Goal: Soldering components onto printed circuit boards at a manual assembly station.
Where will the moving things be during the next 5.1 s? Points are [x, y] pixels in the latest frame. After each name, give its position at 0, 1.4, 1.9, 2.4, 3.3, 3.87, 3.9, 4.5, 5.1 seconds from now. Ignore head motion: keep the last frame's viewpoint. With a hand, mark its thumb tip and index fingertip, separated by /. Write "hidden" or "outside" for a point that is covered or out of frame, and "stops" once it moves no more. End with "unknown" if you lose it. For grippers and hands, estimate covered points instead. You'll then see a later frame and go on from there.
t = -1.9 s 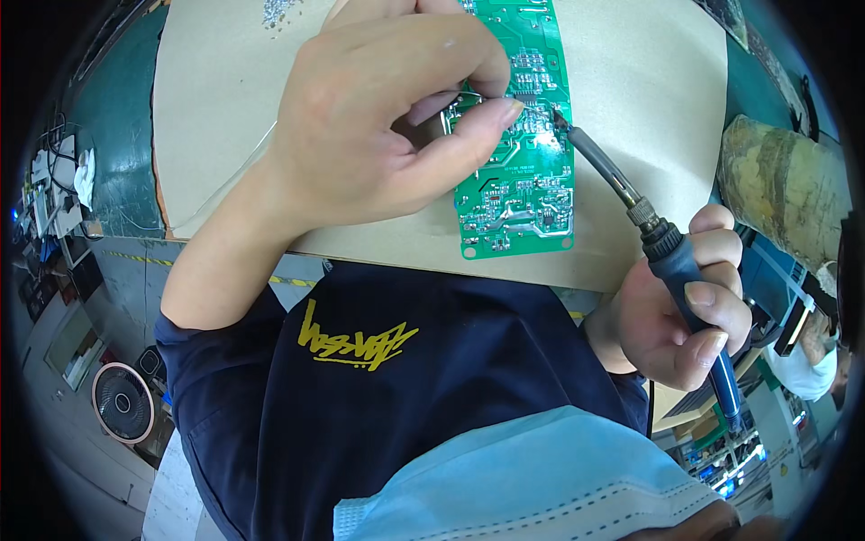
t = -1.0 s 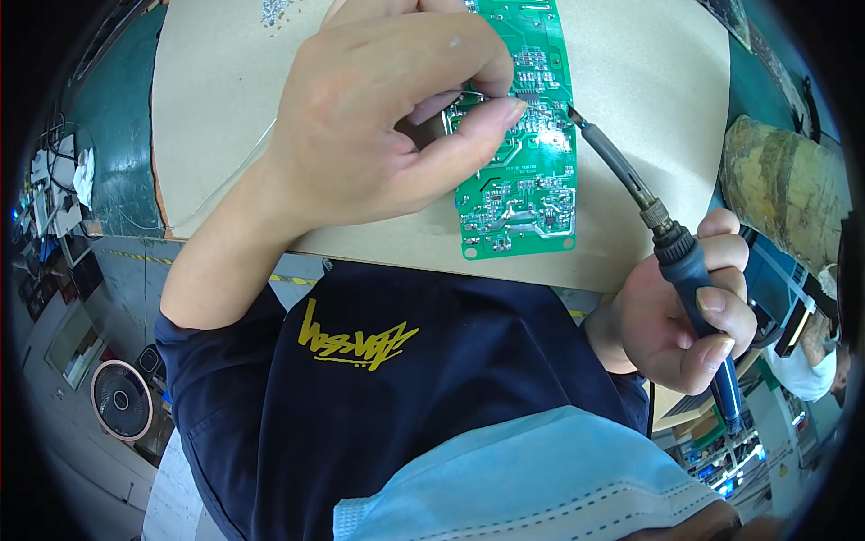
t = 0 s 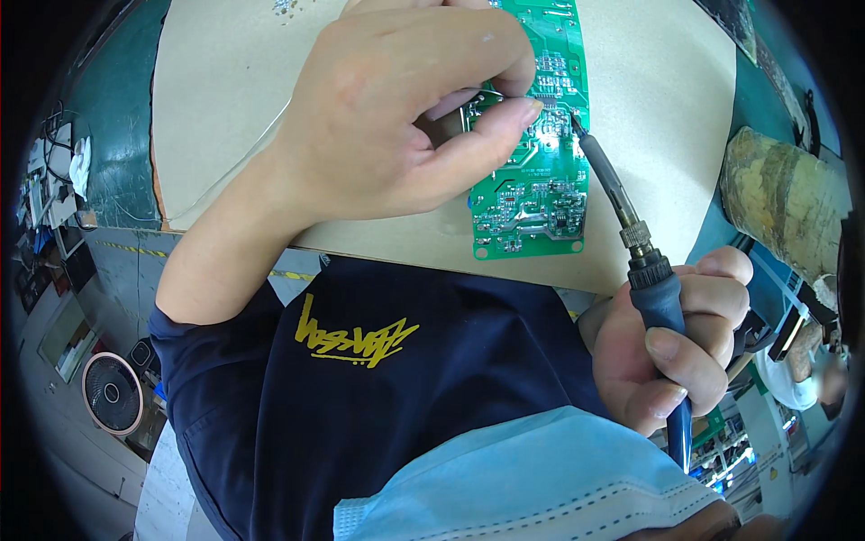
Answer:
blue-handled soldering iron: [650, 270] [742, 237] [659, 126] [756, 191] [754, 160] [737, 150] [735, 148] [749, 156] [746, 143]
thin solder wire: [488, 92] [213, 183] [119, 283] [107, 296] hidden hidden hidden [94, 61] hidden
green circuit board: [535, 133] [536, 125] [523, 111] [532, 67] hidden hidden hidden hidden hidden
left hand: [481, 96]/[492, 88] [458, 61]/[464, 39] [475, 99]/outside [511, 128]/[408, 61] unknown
right hand: [657, 412]/[657, 338] [725, 395]/[764, 319] [600, 278]/[627, 169] [705, 287]/[745, 210] [750, 246]/[776, 194] [724, 252]/[748, 199] [720, 256]/[745, 202] [706, 235]/[733, 176] [703, 204]/[732, 161]

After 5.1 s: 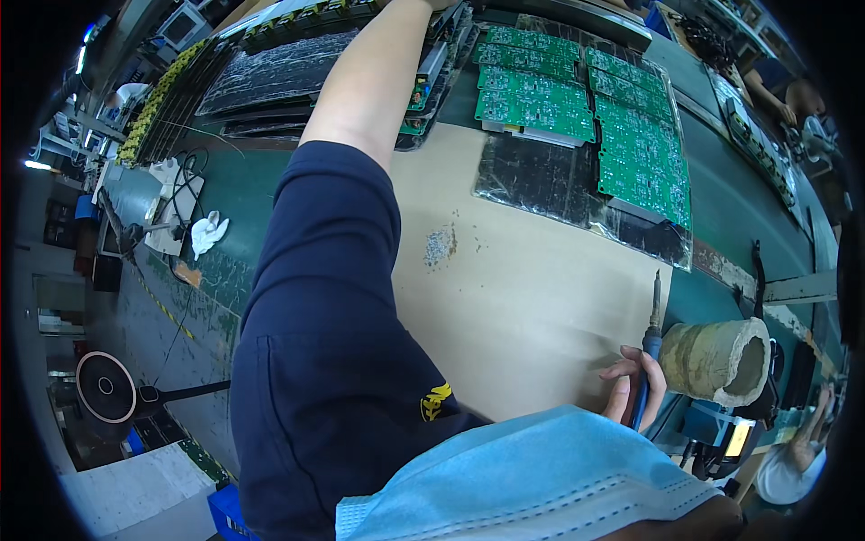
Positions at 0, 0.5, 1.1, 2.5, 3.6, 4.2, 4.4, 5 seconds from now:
blue-handled soldering iron: [653, 339] [642, 347] [629, 326] [499, 296] [495, 295] [491, 297] [490, 296] [483, 295]
thin solder wire: [216, 137] [336, 178] [233, 320] [321, 305] stops
green circuit board: hidden [436, 45] [535, 350] [489, 349] [485, 347] [481, 345] stops
left hand: outside [406, 28]/[430, 65] [510, 350]/[510, 365] [408, 211]/[411, 215] [412, 217]/[406, 221] [413, 222]/[406, 226] [420, 245]/[413, 245] [419, 248]/[413, 248]
right hand: [624, 381]/[644, 352] [614, 387]/[633, 360] [656, 381]/[642, 325] [519, 324]/[518, 297] [516, 321]/[517, 295] [508, 328]/[513, 301] [506, 325]/[512, 300] [497, 326]/[502, 299]

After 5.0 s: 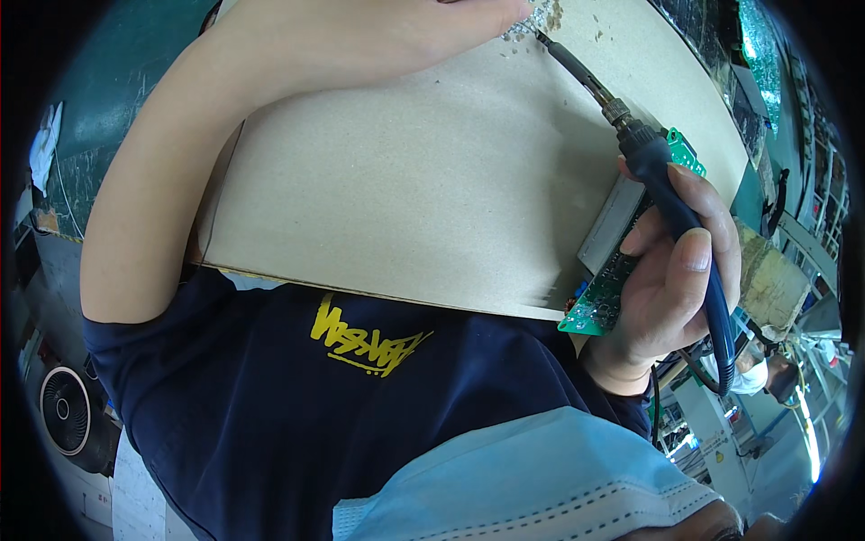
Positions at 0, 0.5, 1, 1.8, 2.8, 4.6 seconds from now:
blue-handled soldering iron: [642, 145] [642, 145] [683, 203] [710, 290] [685, 313] [684, 309]
thin solder wire: [227, 176] [229, 172] [233, 170] [156, 339] [697, 230] [670, 206]
green circuit board: [620, 241] [621, 241] [640, 253] [634, 196] [672, 237] [669, 236]
left hand: [476, 4]/[468, 2] outside outside [584, 301]/[604, 287] [695, 219]/[698, 221] [701, 201]/[707, 204]
right hand: [703, 245]/[669, 165] [704, 245]/[670, 164] [722, 313]/[700, 222] [724, 349]/[724, 305] [693, 385]/[693, 338] [693, 375]/[690, 334]

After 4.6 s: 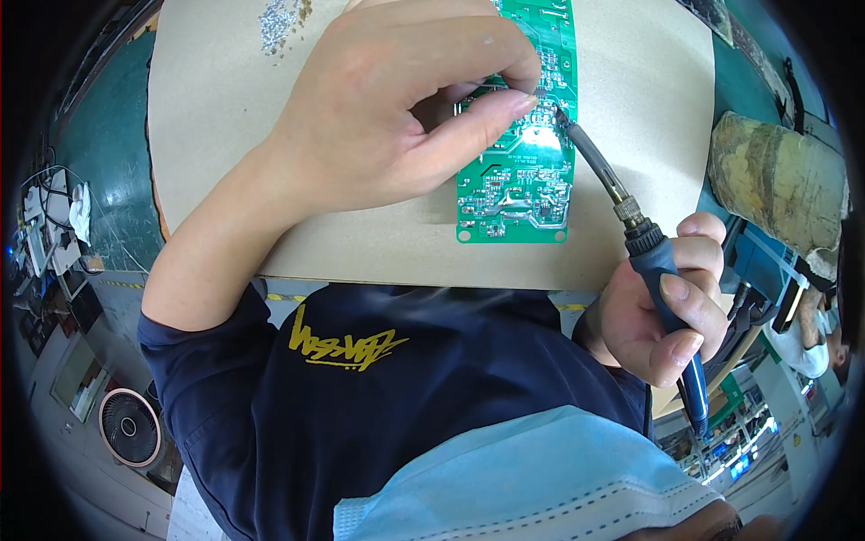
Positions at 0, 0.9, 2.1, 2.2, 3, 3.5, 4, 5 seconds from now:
blue-handled soldering iron: [646, 243] hidden [659, 249] [673, 229] [751, 167] [760, 182] [729, 165] [725, 140]
thin solder wire: [476, 84] [483, 84] [473, 76] [469, 65] [96, 304] hidden hidden [139, 59]
green circuit board: [522, 127] [522, 127] [519, 126] [516, 121] [548, 49] hidden hidden hidden
left hand: [541, 54]/[542, 49] [511, 41]/[515, 38] [477, 38]/[480, 29] [474, 40]/[477, 32] [499, 126]/[398, 56] unknown

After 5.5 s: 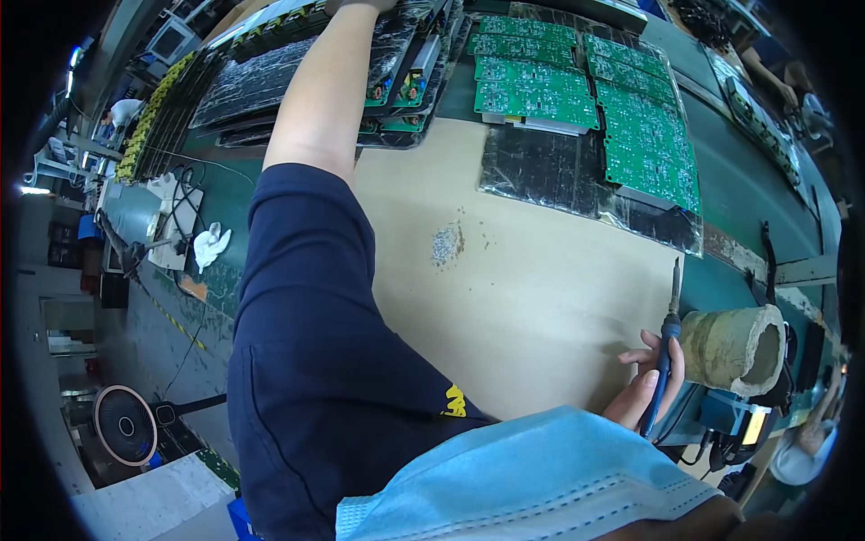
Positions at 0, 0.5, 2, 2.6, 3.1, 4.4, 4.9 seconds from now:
blue-handled soldering iron: [670, 330] [664, 336] [595, 302] [505, 284] stops
thin solder wire: [216, 164] [340, 158] [348, 311] [351, 305] stops
green circuit board: hidden [397, 5] [532, 330] [529, 322] stops
left hand: outside outside/[383, 2] [420, 199]/[434, 200] [432, 214]/[423, 218] [438, 230]/[433, 233] [435, 232]/[430, 235] [441, 237]/[436, 240]
right hand: [656, 376]/[674, 336] [647, 381]/[663, 342] [654, 336]/[616, 291] [518, 315]/[528, 279] [507, 322]/[524, 283] [514, 322]/[522, 290] [510, 321]/[518, 291]

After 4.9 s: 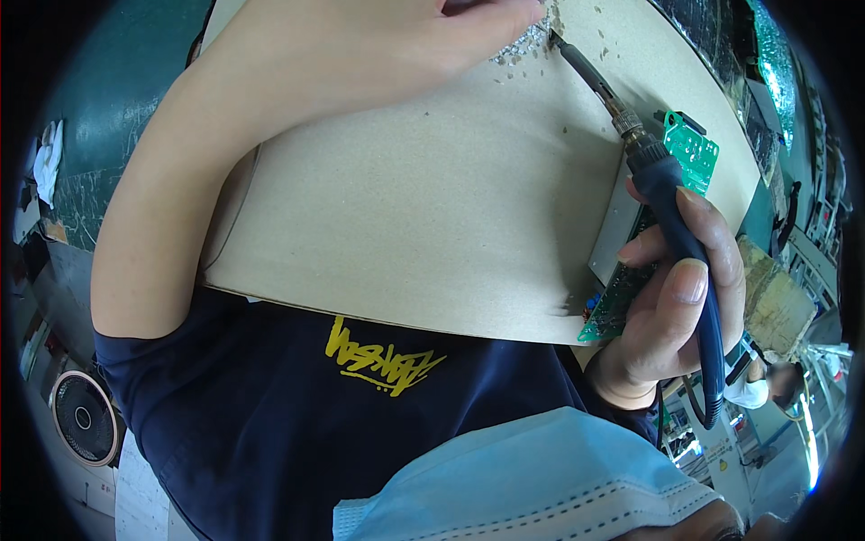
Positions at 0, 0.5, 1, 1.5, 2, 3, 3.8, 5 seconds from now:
blue-handled soldering iron: [651, 165] [656, 168] [721, 283] [695, 320] [685, 336] [679, 330] [679, 332] [683, 336]
thin solder wire: [251, 187] [249, 186] [268, 241] [662, 194] [642, 213] [646, 240] stops
green circuit board: [646, 220] [648, 221] [659, 240] [658, 258] [658, 258] [640, 267] stops
left hand: [503, 7]/[497, 12] outside outside [662, 202]/[667, 198] [657, 225]/[662, 223] [638, 242]/[664, 248] [637, 244]/[661, 247] [633, 244]/[657, 248]
right hand: [684, 276]/[675, 192] [691, 283]/[682, 196] [724, 380]/[731, 296] [699, 379]/[705, 340] [691, 400]/[695, 365] [688, 392]/[689, 356] [686, 392]/[688, 356] [688, 396]/[690, 363]

